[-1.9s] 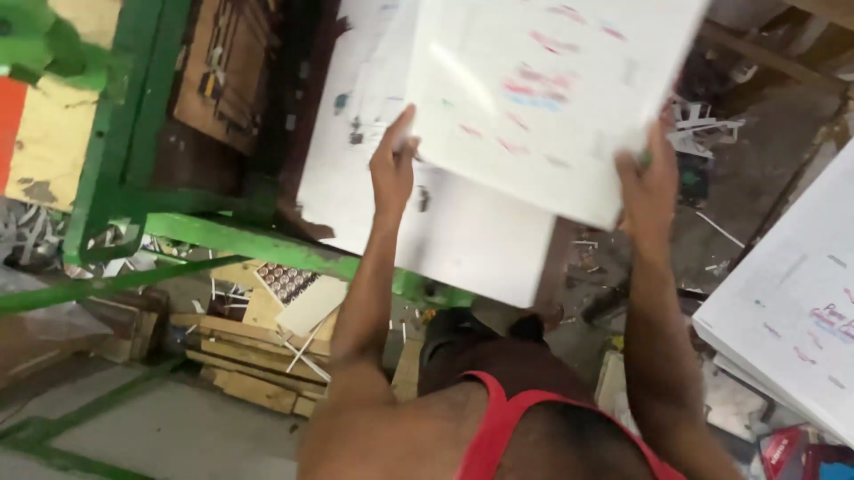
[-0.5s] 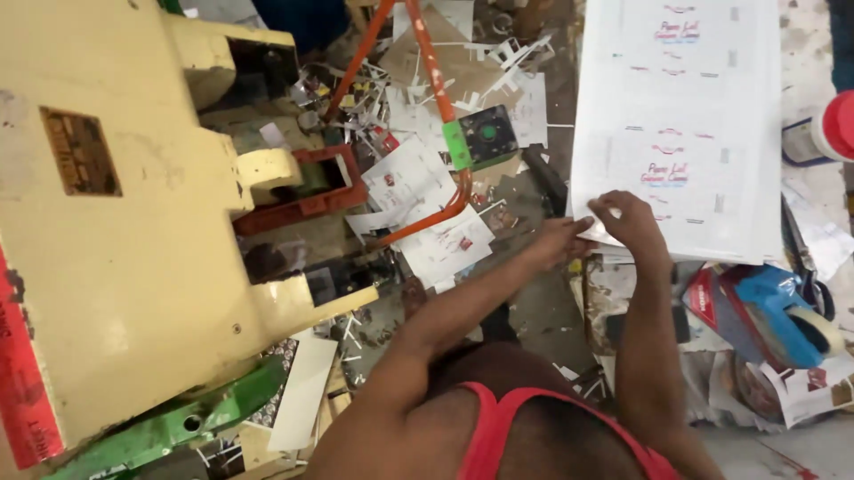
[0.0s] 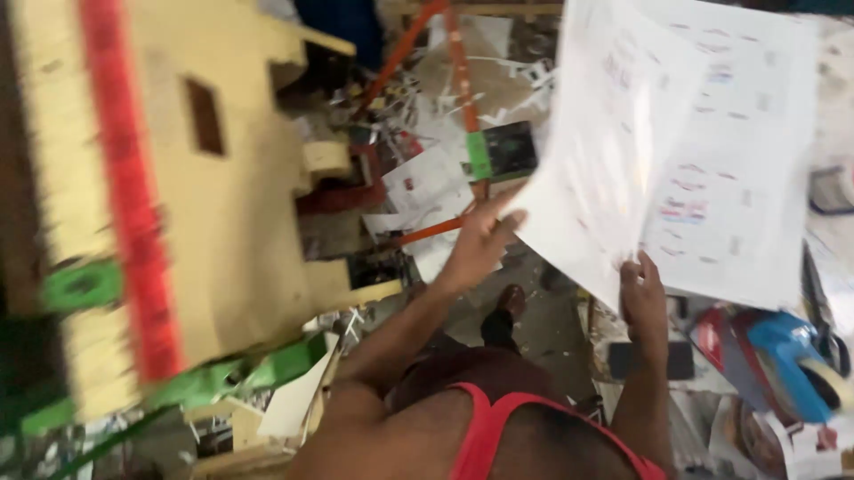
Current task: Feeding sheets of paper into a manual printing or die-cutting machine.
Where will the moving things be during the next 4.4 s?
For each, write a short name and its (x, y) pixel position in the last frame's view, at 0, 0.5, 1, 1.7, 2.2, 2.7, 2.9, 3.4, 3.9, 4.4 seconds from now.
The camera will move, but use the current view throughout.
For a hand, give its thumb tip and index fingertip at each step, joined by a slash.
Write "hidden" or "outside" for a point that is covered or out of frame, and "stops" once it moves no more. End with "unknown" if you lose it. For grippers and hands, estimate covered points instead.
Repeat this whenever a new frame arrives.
white printed sheet: (617, 140) (324, 128) (219, 175) hidden hidden (184, 169) hidden hidden hidden hidden
white printed sheet: (747, 160) (747, 160) (747, 160) (708, 145) (683, 137) (513, 124) (347, 126) (236, 152) hidden hidden
white printed sheet: hidden hidden hidden hidden hidden (679, 169) (679, 169) (679, 169) (679, 169) (719, 157)
left hand: (523, 215)/(531, 182) (260, 240)/(244, 214) (200, 277)/(187, 265) (534, 255)/(541, 253) (628, 231)/(632, 197) (364, 263)/(366, 233) (247, 242)/(230, 221) (196, 262)/(179, 251) (365, 241)/(378, 230) (614, 249)/(612, 258)
right hand: (620, 265)/(639, 252) (413, 153)/(419, 112) (382, 176)/(376, 157) (581, 238)/(610, 224) (696, 243)/(712, 243) (549, 226)/(541, 201) (405, 165)/(401, 117) (349, 173)/(329, 156) (589, 245)/(613, 238) (638, 239)/(646, 238)

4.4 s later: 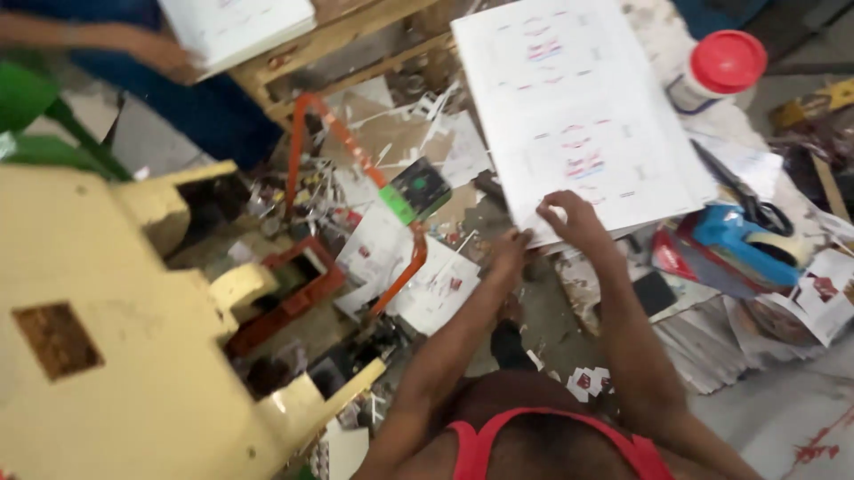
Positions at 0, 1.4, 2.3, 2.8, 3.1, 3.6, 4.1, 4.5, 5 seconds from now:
white printed sheet: (571, 113) (161, 319) hidden hidden (96, 351) hidden hidden hidden hidden
white printed sheet: hidden (440, 247) (547, 123) (483, 159) (305, 224) (148, 304) hidden hidden hidden
white printed sheet: hidden hidden hidden (597, 109) (597, 109) (597, 109) (597, 109) (584, 112) (518, 137)
left hand: (530, 229)/(534, 237) (178, 440)/(174, 430) (524, 239)/(530, 247) (433, 254)/(429, 229) (289, 352)/(295, 340) (209, 402)/(201, 391) (223, 454)/(229, 437) (462, 274)/(466, 265) (447, 243)/(451, 234)
right hand: (537, 214)/(545, 209) (267, 286)/(241, 275) (520, 223)/(531, 217) (567, 251)/(579, 236) (464, 230)/(445, 225) (284, 283)/(279, 258) (520, 222)/(542, 187) (534, 232)/(545, 220) (575, 244)/(584, 231)

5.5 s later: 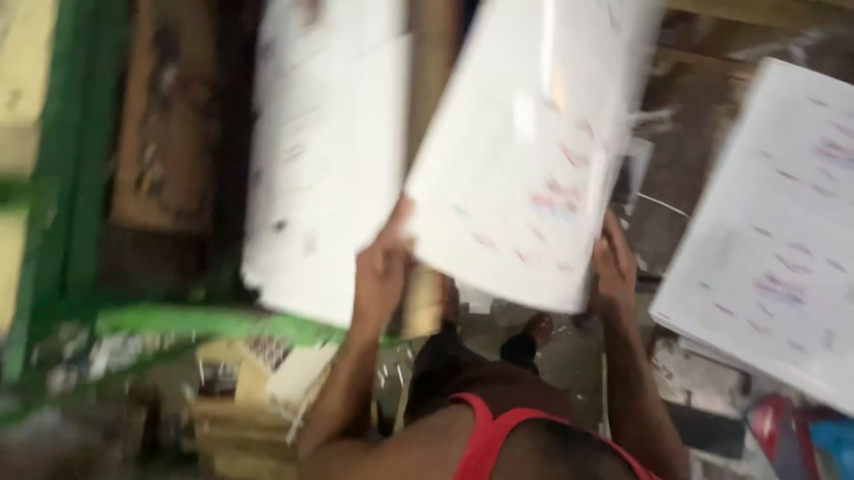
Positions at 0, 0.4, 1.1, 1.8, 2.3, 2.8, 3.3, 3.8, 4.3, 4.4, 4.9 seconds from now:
white printed sheet: (534, 140) (377, 90) hidden hidden hidden hidden hidden hidden hidden hidden hidden
white printed sheet: (774, 233) (774, 233) (774, 233) outside (691, 244) (339, 113) (212, 118) stops
white printed sheet: hidden hidden hidden hidden (777, 240) (777, 240) (777, 240) (784, 229) (702, 208) (694, 210) (536, 122)
left hand: (397, 243)/(401, 203) (295, 208)/(293, 193) (413, 247)/(427, 235) (638, 291)/(638, 291) (545, 280)/(559, 241) (305, 212)/(296, 196) (238, 302)/(242, 290) (572, 268)/(579, 264) (575, 254)/(579, 246) (596, 249)/(605, 234) (388, 226)/(388, 194)
right hand: (600, 240)/(607, 207) (436, 159)/(444, 127) (639, 298)/(672, 295) (711, 335)/(725, 331) (705, 305)/(678, 267) (440, 165)/(448, 129) (628, 254)/(676, 234) (657, 300)/(672, 300) (695, 347)/(714, 343) (685, 347)/(712, 340) (588, 212)/(603, 167)

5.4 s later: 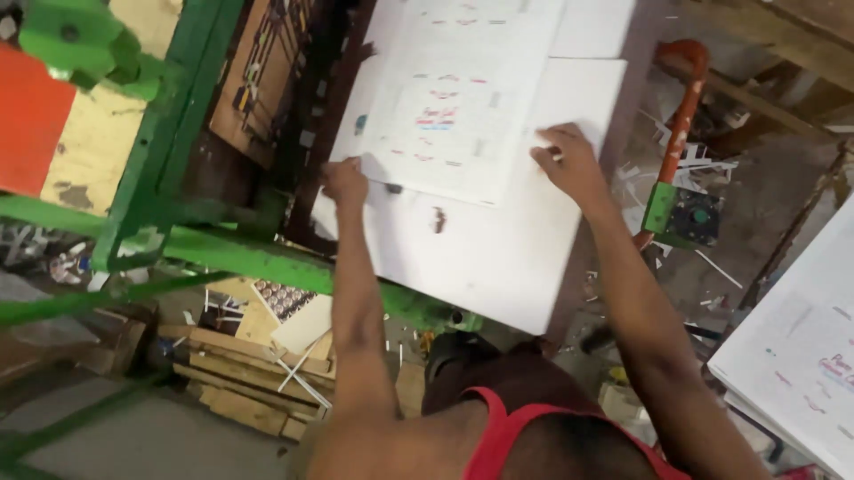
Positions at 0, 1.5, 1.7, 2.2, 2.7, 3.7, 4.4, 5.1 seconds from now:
white printed sheet: (803, 333) outside outside (498, 85) (415, 55) hidden hidden hidden
white printed sheet: hidden (819, 318) (819, 318) (819, 318) (819, 318) (823, 310) (554, 106) (419, 62)
left hand: (355, 162)/(360, 148) (703, 308)/(707, 294) (725, 349)/(762, 307) (390, 177)/(394, 153) (347, 226)/(358, 224) (676, 317)/(678, 315) (435, 172)/(427, 145) (393, 268)/(403, 265)
right hand: (536, 151)/(538, 134) (743, 406)/(768, 411) (769, 377)/(746, 357) (551, 158)/(570, 138) (704, 257)/(730, 247) (783, 425)/(804, 423) (606, 188)/(647, 152) (711, 294)/(753, 289)

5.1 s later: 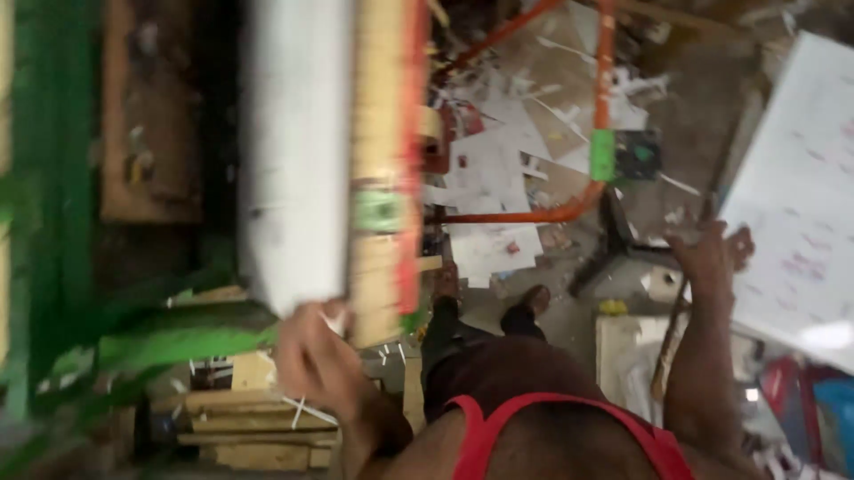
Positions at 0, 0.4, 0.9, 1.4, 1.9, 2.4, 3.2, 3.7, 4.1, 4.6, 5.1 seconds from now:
white printed sheet: (798, 207) (837, 235) outside outside (437, 109) (283, 134) hidden hidden hidden hidden hidden
white printed sheet: hidden hidden hidden (766, 266) (766, 266) (766, 266) outside outside (715, 192) (351, 128) hidden
left hand: (325, 320)/(335, 313) (563, 242)/(570, 235) (683, 312)/(685, 321) (757, 332)/(804, 290) (347, 197)/(342, 175) (235, 251)/(230, 234) (668, 295)/(674, 299) (727, 303)/(721, 289) (519, 247)/(528, 212) (294, 211)/(292, 200) (315, 369)/(326, 354)
right hand: (667, 233)/(703, 217) (694, 290)/(711, 290) (706, 290)/(719, 286) outside/(842, 335) (506, 154)/(528, 120) (576, 188)/(585, 166) (719, 301)/(732, 291) (762, 302)/(746, 276) (746, 263)/(747, 228) (425, 155)/(429, 138) (687, 281)/(734, 269)

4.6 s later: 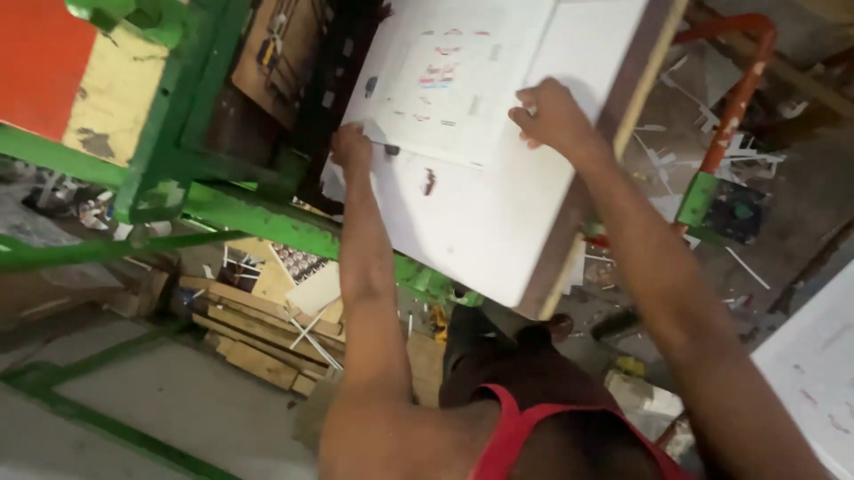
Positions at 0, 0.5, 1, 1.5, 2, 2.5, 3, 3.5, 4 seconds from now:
white printed sheet: (817, 367) (817, 367) outside outside (816, 230) (390, 82) hidden hidden hidden
left hand: (359, 137)/(359, 126) (325, 293)/(339, 284) (664, 339)/(668, 341) (727, 356)/(727, 364) (532, 210)/(524, 179) (323, 152)/(324, 147) (415, 292)/(409, 288) (709, 381)/(716, 384) (685, 373)/(734, 345)
right hand: (514, 111)/(521, 98) (718, 331)/(770, 335) (728, 367)/(748, 361) (749, 356)/(765, 355) (782, 287)/(788, 245) (438, 124)/(440, 101) (702, 361)/(749, 368) (716, 373)/(732, 374) (752, 422)/(736, 389)

